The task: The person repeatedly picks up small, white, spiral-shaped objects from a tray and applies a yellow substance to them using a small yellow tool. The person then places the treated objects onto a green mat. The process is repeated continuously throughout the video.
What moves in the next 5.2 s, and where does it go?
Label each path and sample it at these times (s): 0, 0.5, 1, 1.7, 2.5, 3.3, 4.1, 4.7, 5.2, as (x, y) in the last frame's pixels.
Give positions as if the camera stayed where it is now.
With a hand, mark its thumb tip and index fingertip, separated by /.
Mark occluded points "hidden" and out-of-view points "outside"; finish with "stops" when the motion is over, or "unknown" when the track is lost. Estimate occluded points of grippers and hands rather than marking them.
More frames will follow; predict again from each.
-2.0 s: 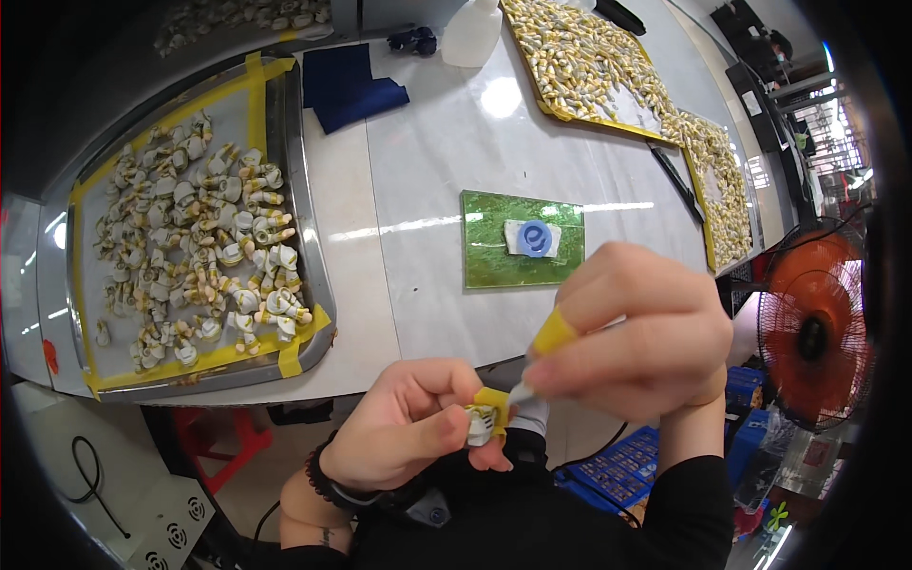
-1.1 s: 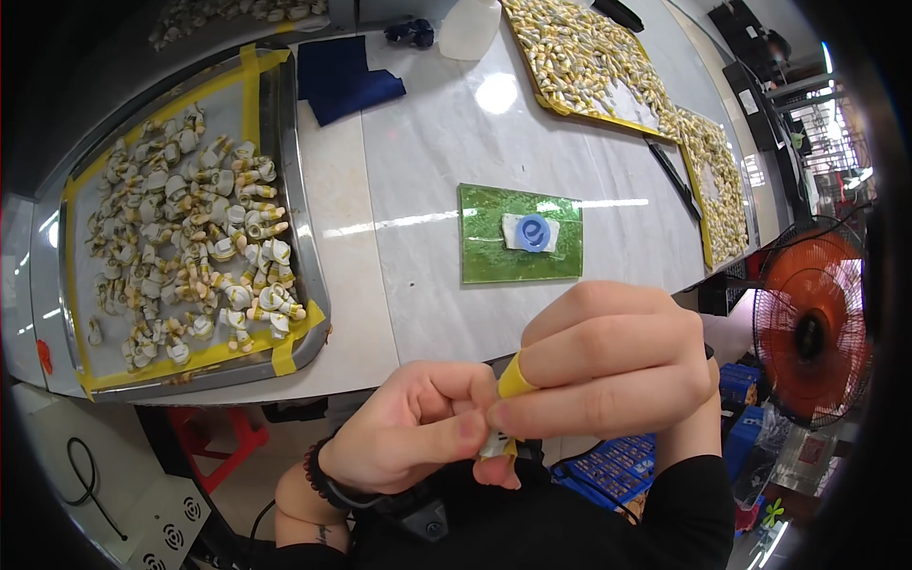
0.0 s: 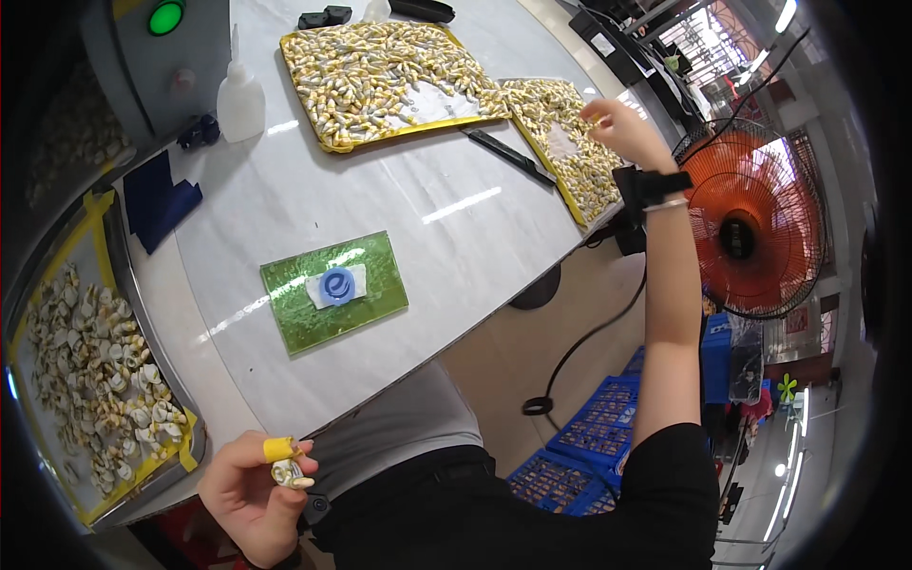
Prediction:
white and yellow figurine torso: (285, 472) (292, 481) (290, 492) (293, 500) (302, 515) (330, 507) (351, 510) (315, 491) (357, 492)
small white and yellow figurine arm: (302, 483) (313, 490) (313, 502) (317, 509) (327, 523) (361, 517) (381, 519) (308, 509) (358, 493)
small white and yellow figurine arm: hidden hidden hidden (394, 257) hidden (349, 489) (348, 499) (331, 511) (378, 505)
left hand: (299, 496)/(282, 442) (310, 498)/(288, 454) (308, 510)/(291, 465) (311, 519)/(289, 473) (330, 532)/(294, 493) (356, 515)/(321, 483) (379, 514)/(330, 495) (340, 505)/(313, 465) (374, 503)/(361, 483)
right hand: (593, 126)/(585, 111) (562, 115)/(556, 110) (456, 202)/(451, 188) (418, 252)/(399, 243) (360, 279)/(352, 273) (358, 474)/(364, 472) (360, 489)/(359, 486) (361, 491)/(340, 472) (378, 503)/(360, 491)

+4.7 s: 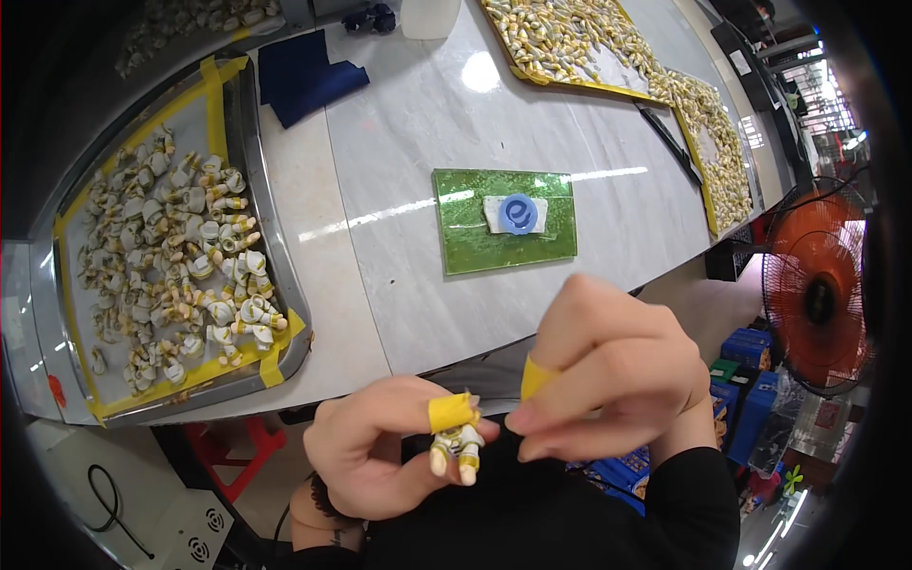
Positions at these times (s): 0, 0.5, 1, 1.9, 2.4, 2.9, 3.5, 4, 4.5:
white and yellow figurine torso: (456, 439) (493, 445) (503, 445) (508, 437) (181, 366) hidden hidden hidden hidden
small white and yellow figurine arm: (439, 459) (495, 446) (505, 441) (511, 431) (198, 384) hidden hidden hidden hidden
small white and yellow figurine arm: (469, 465) (513, 463) (521, 462) (524, 455) (210, 378) hidden hidden hidden hidden
white and yellow figurine torso: hidden hidden hidden hidden hidden hidden (246, 521) (342, 484) (413, 446)
left hand: (480, 458)/(465, 407) (501, 460)/(495, 436) (505, 465)/(501, 440) (502, 457)/(504, 432) (218, 391)/(187, 355) (126, 80)/(121, 63) (265, 529)/(194, 480) (393, 569)/(431, 489) (406, 488)/(439, 422)
right hand: (521, 446)/(521, 422) (516, 462)/(513, 445) (531, 480)/(527, 444) (531, 473)/(532, 438) (575, 433)/(579, 386) (617, 370)/(634, 336) (689, 96)/(689, 86) (646, 66)/(648, 61) (664, 68)/(664, 76)

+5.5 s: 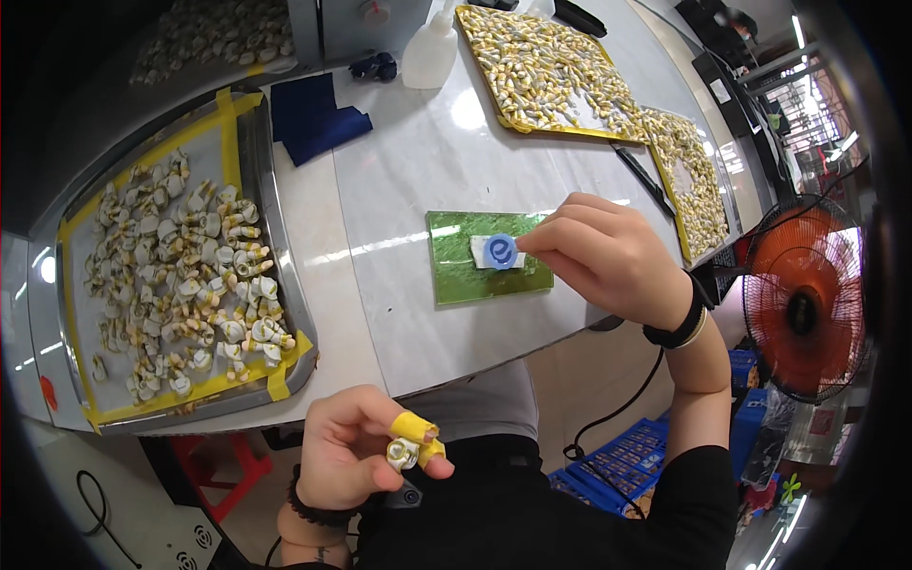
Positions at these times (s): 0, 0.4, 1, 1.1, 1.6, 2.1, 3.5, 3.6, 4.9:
white and yellow figurine torso: (402, 453) (400, 432) (456, 431) (462, 433) (472, 409) (454, 449) (416, 472) (414, 473) (481, 479)
small white and yellow figurine arm: hidden hidden (460, 414) (463, 416) (475, 441) (486, 465) (440, 488) (440, 487) (511, 486)
left hand: (382, 490)/(406, 427) (377, 454)/(406, 406) (427, 410)/(471, 424) (433, 408)/(482, 423) (456, 421)/(472, 398) (478, 484)/(440, 415) (437, 510)/(411, 444) (441, 506)/(411, 443) (499, 483)/(473, 460)
right hand: (546, 253)/(536, 246) (529, 260)/(517, 253) (491, 400)/(482, 400) (489, 405)/(481, 402) (526, 387)/(517, 368) (688, 186)/(688, 173) (512, 256)/(509, 249) (516, 255)/(512, 248) (499, 458)/(523, 456)

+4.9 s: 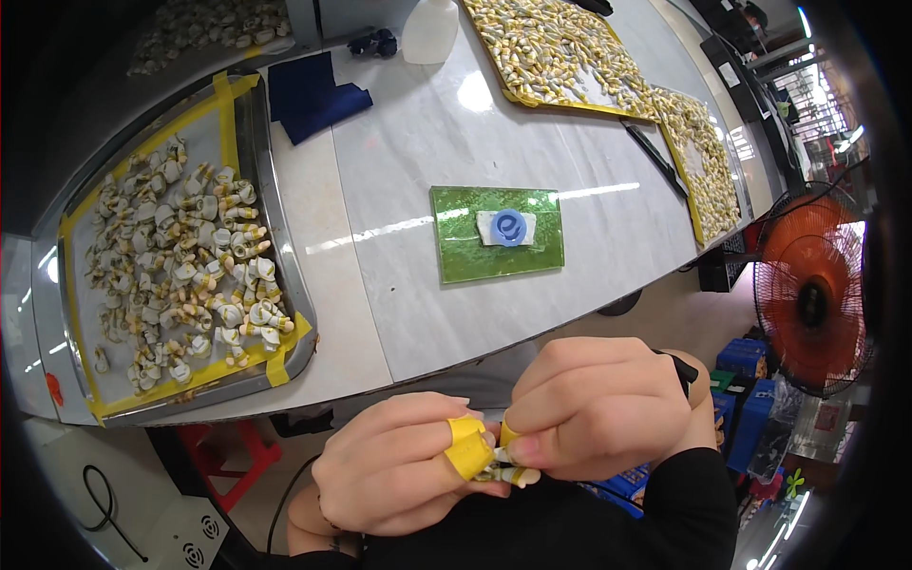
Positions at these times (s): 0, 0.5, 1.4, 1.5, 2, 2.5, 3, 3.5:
white and yellow figurine torso: (489, 467) (467, 433) (494, 445) (500, 441) (510, 440) (508, 438) (511, 441) (498, 448)
small white and yellow figurine arm: (520, 476) (469, 459) (495, 444) (501, 437) (511, 434) (508, 431) (512, 436) (510, 453)
small white and yellow figurine arm: (504, 455) (488, 443) (509, 464) (515, 459) (524, 458) (519, 457) (524, 463) (520, 466)
left hand: (507, 472)/(480, 447) (487, 432)/(467, 401) (496, 460)/(498, 441) (498, 458)/(501, 438) (509, 456)/(512, 439) (502, 457)/(514, 438) (504, 464)/(518, 441) (478, 457)/(477, 428)
right hand: (508, 446)/(533, 444) (513, 433)/(514, 421) (515, 468)/(520, 441) (525, 467)/(525, 435) (522, 473)/(537, 436) (537, 471)/(531, 439) (530, 458)/(532, 439) (543, 458)/(542, 431)

